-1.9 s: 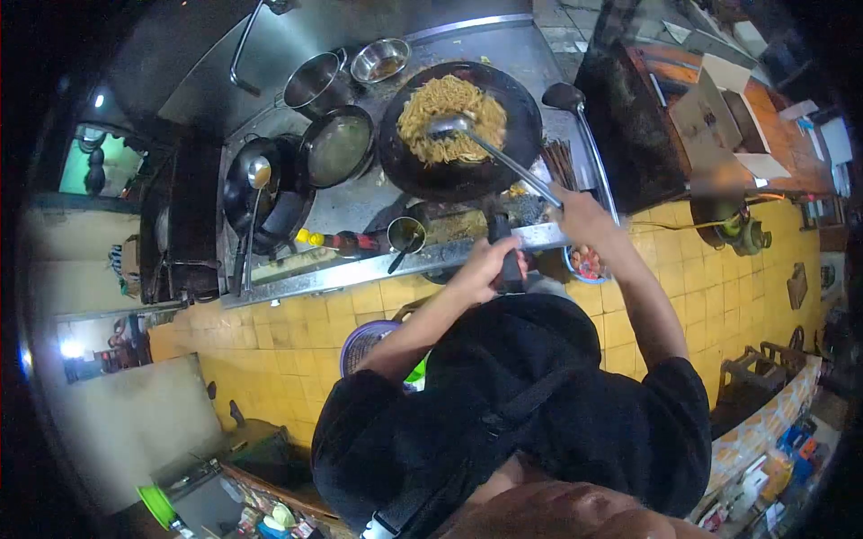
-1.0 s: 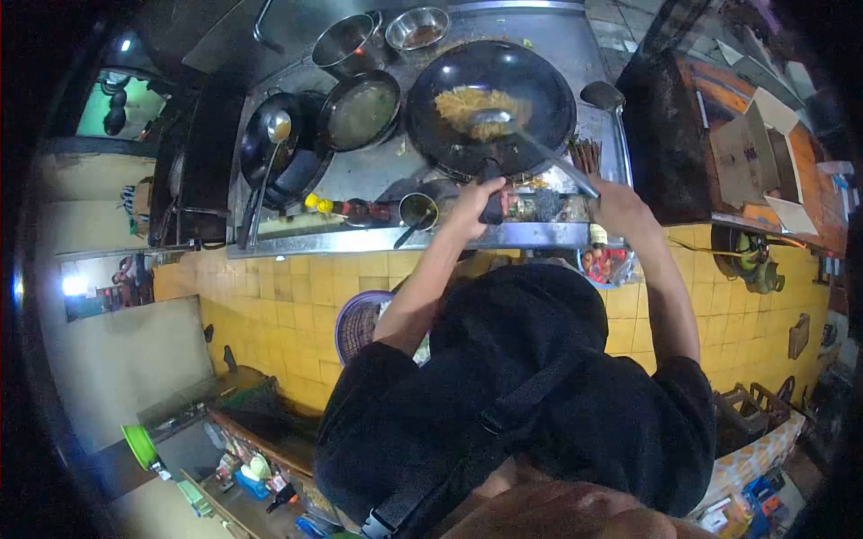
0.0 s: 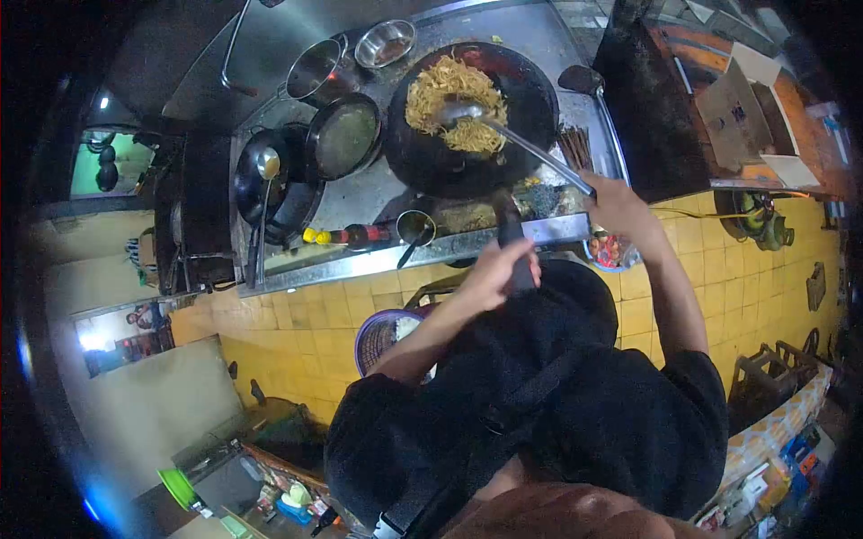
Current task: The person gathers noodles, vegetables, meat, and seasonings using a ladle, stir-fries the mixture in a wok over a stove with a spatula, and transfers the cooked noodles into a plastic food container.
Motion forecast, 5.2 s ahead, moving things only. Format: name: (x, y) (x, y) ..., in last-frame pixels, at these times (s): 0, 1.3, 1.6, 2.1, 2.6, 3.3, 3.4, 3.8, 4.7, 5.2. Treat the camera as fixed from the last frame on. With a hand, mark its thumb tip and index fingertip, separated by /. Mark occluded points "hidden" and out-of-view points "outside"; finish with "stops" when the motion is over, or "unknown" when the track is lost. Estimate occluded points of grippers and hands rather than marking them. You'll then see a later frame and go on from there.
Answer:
black wok with handle: (471, 121) (529, 120) (529, 120) (529, 120) (529, 120) (529, 120) (529, 120) (502, 100) (549, 131) (745, 285)
long-handled steel ladle: (515, 139) (544, 166) (544, 166) (544, 166) (544, 166) (544, 166) (544, 166) (544, 166) (569, 170) (723, 303)
stir-fried noodles: (456, 105) (478, 104) (478, 104) (478, 104) (478, 104) (478, 104) (478, 104) (477, 100) (490, 122) (688, 231)
left hand: (527, 231)/(526, 244) (522, 270)/(522, 279) (612, 316)/(606, 320) (720, 306)/(716, 308) (702, 292)/(695, 294) (587, 223)/(544, 234) (547, 201)/(502, 227) (505, 182)/(483, 193) (549, 227)/(547, 234) (678, 377)/(673, 373)
right hand: (588, 195)/(584, 170) (658, 355)/(665, 343) (683, 414)/(688, 409) (717, 438)/(716, 439) (723, 419)/(724, 415) (690, 394)/(692, 386) (688, 380)/(691, 371) (692, 296)/(694, 280) (692, 307)/(696, 289) (718, 367)/(737, 340)

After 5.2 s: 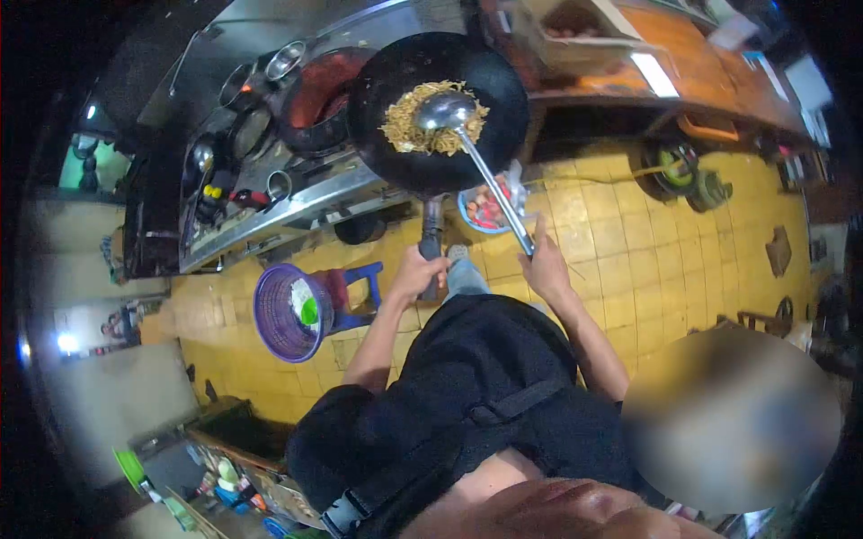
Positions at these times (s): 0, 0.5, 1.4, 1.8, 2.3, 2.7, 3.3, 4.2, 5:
black wok with handle: (438, 113) (638, 205) (687, 303) (725, 365) (738, 400) (732, 400) (728, 402) (711, 430) (708, 446)
long-handled steel ladle: (483, 167) (640, 268) (619, 312) (656, 405) (659, 439) (632, 432) (612, 458) (644, 465) (612, 462)
stir-fried noodles: (431, 119) (618, 193) (677, 287) (719, 369) (730, 387) (725, 385) (725, 388) (688, 431) (686, 432)
left hand: (446, 261)/(437, 257) (496, 282)/(495, 268) (578, 241)/(580, 234) (645, 284)/(650, 276) (699, 306)/(703, 303) (703, 308)/(707, 305) (688, 319)/(693, 316) (637, 375)/(645, 366) (641, 383)/(651, 376)
right hand: (525, 256)/(544, 218) (582, 343)/(611, 332) (560, 322)/(565, 317) (605, 396)/(614, 397) (640, 408)/(637, 414) (613, 382)/(608, 407) (575, 413)/(576, 433) (573, 465)/(592, 476) (548, 463)/(567, 474)

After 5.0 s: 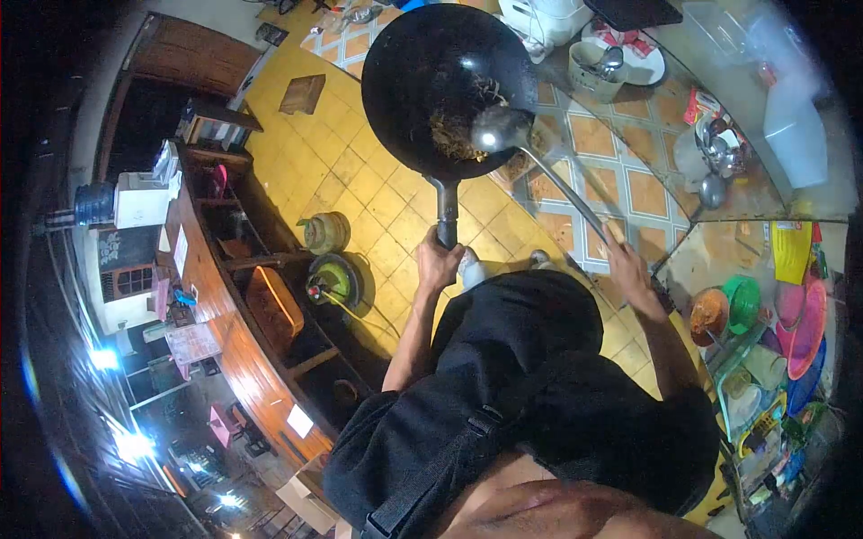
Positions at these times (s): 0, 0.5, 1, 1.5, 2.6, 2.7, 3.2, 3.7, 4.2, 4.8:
black wok with handle: (449, 92) (456, 90) (455, 85) (463, 89) (462, 96) (467, 97) (461, 93) (462, 90) (437, 104) (395, 185)
long-handled steel ladle: (558, 182) (574, 192) (576, 191) (579, 190) (557, 169) (544, 175) (550, 161) (578, 204) (588, 198) (592, 186)
stir-fried noodles: (462, 132) (458, 136) (464, 136) hidden hidden hidden (521, 159) stops
left hand: (457, 246)/(446, 236) (459, 250)/(446, 237) (462, 243)/(451, 232) (464, 235)/(452, 222) (464, 247)/(453, 234) (466, 247)/(455, 234) (464, 250)/(454, 238) (462, 247)/(450, 235) (463, 257)/(448, 247) (470, 316)/(460, 316)
right hand: (608, 249)/(605, 221) (619, 263)/(619, 235) (620, 269)/(620, 240) (613, 264)/(616, 236) (581, 240)/(584, 208) (578, 239)/(580, 208) (598, 241)/(598, 214) (630, 270)/(624, 245) (640, 265)/(634, 240) (616, 268)/(616, 239)

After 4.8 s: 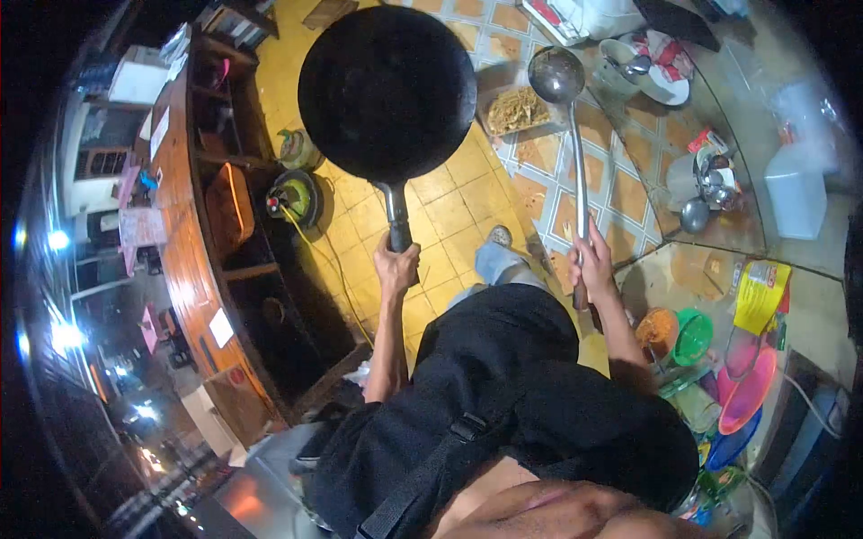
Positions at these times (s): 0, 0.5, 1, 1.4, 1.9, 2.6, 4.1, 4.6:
black wok with handle: (387, 94) (341, 356) (371, 488) (361, 524) (331, 525) (315, 504) hidden hidden
long-handled steel ladle: (578, 162) (542, 204) (342, 228) (271, 439) (347, 489) (328, 507) hidden hidden
translucent plastic container lid: hidden hidden hidden hidden hidden hidden (731, 10) (748, 44)
left hand: (416, 245)/(406, 243) (447, 411)/(442, 413) (467, 463)/(467, 467) (423, 497)/(424, 498) (386, 515)/(388, 516) (351, 505)/(355, 506) (365, 77)/(367, 78) (426, 36)/(427, 38)
right hand: (579, 243)/(587, 216) (547, 231)/(551, 232) (362, 278)/(366, 232) (315, 460)/(294, 456) (355, 504)/(355, 500) (370, 418)/(372, 406) outside/(752, 16) (760, 33)/(777, 47)

